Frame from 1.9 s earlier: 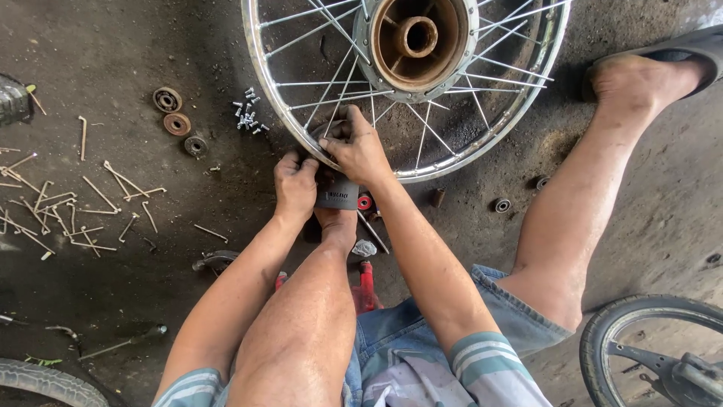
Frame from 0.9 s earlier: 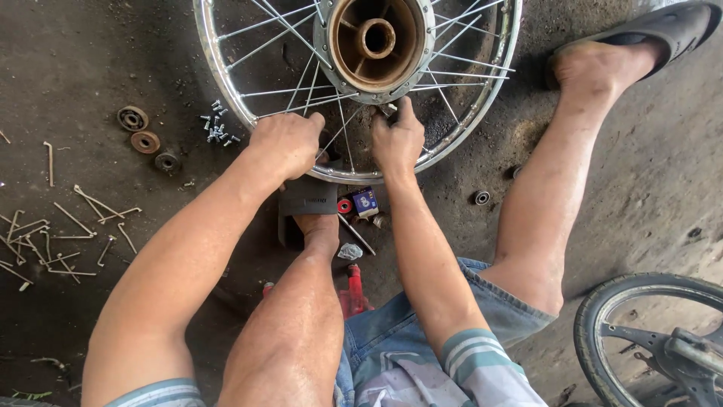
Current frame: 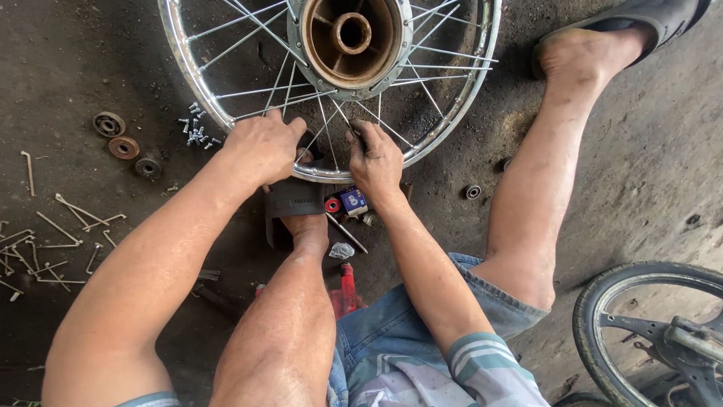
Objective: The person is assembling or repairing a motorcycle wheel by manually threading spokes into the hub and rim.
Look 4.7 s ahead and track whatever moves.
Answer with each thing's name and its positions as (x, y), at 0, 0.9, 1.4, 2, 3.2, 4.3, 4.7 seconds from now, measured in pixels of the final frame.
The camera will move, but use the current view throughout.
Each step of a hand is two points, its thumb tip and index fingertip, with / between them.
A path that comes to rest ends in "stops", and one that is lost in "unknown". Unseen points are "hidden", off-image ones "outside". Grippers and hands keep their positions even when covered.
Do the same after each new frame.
chrome spoked wheel with rusty hub: (347, 34) (348, 29) (351, 34) (346, 27) (358, 34) (337, 17) (334, 22)
left hand: (286, 144)/(288, 138) (288, 136)/(283, 135) (344, 124)/(343, 136) (339, 116)/(335, 127) (317, 165)/(321, 157) (326, 157)/(321, 160) (327, 161)/(317, 161)
right hand: (348, 133)/(350, 125) (344, 141)/(348, 132) (436, 66)/(441, 43) (359, 173)/(369, 167) (335, 133)/(342, 133) (363, 87)/(370, 92) outside

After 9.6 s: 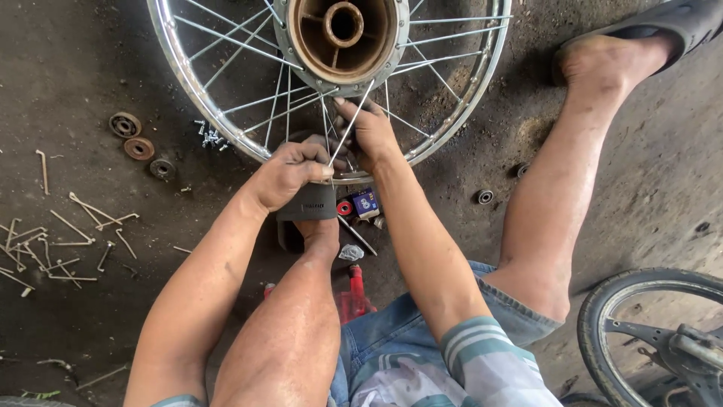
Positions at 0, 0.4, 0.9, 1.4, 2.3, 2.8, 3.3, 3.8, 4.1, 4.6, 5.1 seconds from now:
chrome spoked wheel with rusty hub: (340, 25) (338, 30) (351, 32) (341, 28) (340, 33) (361, 29) (379, 48) (380, 47) (379, 49) stops
silver wire spoke: (351, 123) (347, 124) (350, 126) (356, 124) (351, 119) (341, 129) (329, 129) stops
left hand: (333, 174)/(330, 177) (329, 167)/(325, 175) (321, 168)/(320, 172) (336, 176)/(329, 178) (322, 158)/(320, 157) (262, 149)/(249, 149) (211, 158)/(200, 151) (263, 160)/(270, 167) (271, 161)/(269, 167) (270, 153)/(265, 157) (267, 154)/(268, 158)
right hand: (339, 97)/(346, 102) (361, 107)/(358, 106) (479, 87)/(483, 85) (351, 140)/(345, 133) (333, 142)/(342, 132) (317, 140)/(324, 138) (308, 129)/(314, 132) stops

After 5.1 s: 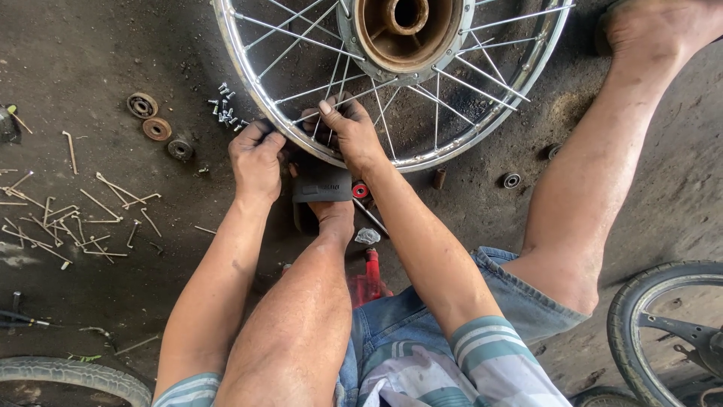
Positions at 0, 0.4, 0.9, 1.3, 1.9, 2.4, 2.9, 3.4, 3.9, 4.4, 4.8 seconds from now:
chrome spoked wheel with rusty hub: (404, 17) (406, 15) (407, 15) (406, 14) (408, 14) (415, 8) (412, 6) (412, 6) (408, 0) (406, 3) outside
left hand: (284, 128)/(284, 132) (284, 134)/(283, 136) (290, 134)/(293, 132) (283, 130)/(287, 132) (286, 132)/(288, 134) (292, 126)/(302, 104) (305, 107)/(316, 100) (307, 109)/(313, 103) (301, 113)/(310, 99) (303, 109)/(309, 101) (306, 111)/(307, 112)
right hand: (321, 99)/(327, 105) (321, 100)/(328, 106) (321, 101)/(327, 106) (320, 102)/(326, 106) (322, 100)/(328, 105) (324, 98)/(331, 100) (328, 99)/(332, 98) (337, 120)/(338, 93) (332, 129)/(334, 103) (334, 121)/(338, 104) (342, 111)/(348, 103)

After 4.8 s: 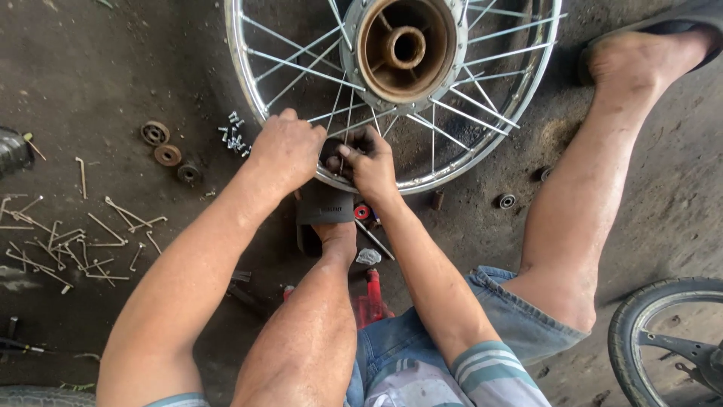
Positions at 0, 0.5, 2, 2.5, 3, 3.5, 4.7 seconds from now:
chrome spoked wheel with rusty hub: (402, 46) (401, 47) (384, 52) stops
left hand: (309, 145)/(311, 146) (314, 143)/(313, 142) (229, 176)/(222, 174) (248, 168)/(240, 165) (293, 174)/(290, 174) (295, 177)/(288, 176) (297, 176)/(297, 178)
right hand: (343, 144)/(348, 137) (339, 145)/(343, 138) (302, 162)/(310, 140) (300, 149)/(304, 137) (298, 144)/(305, 134) (298, 144)/(304, 135) (297, 150)/(310, 145)

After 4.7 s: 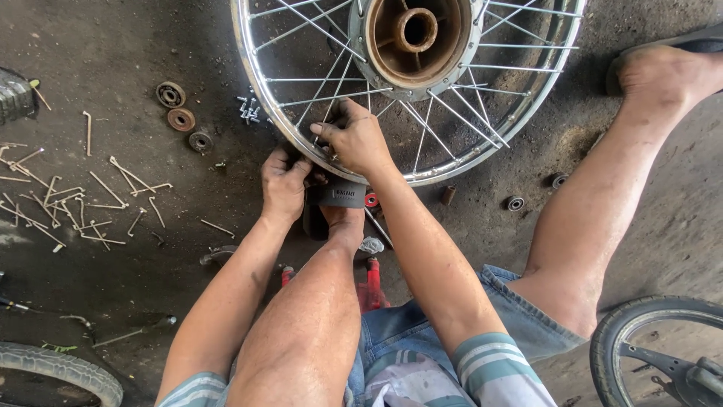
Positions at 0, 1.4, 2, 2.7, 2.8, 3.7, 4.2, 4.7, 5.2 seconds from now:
left hand: (310, 153)/(309, 155) (304, 152)/(308, 151) (307, 152)/(307, 151) (306, 159)/(297, 153) (311, 157)/(301, 152) (383, 112)/(392, 112) (382, 113)/(384, 118) (233, 143)/(231, 135) (265, 124)/(266, 118)
right hand: (314, 125)/(327, 122) (314, 126)/(323, 122) (314, 125)/(323, 121) (336, 126)/(350, 111) (383, 120)/(405, 105) (479, 72)/(485, 71) (379, 126)/(395, 127) (357, 153)/(364, 146) (348, 143)/(356, 143)

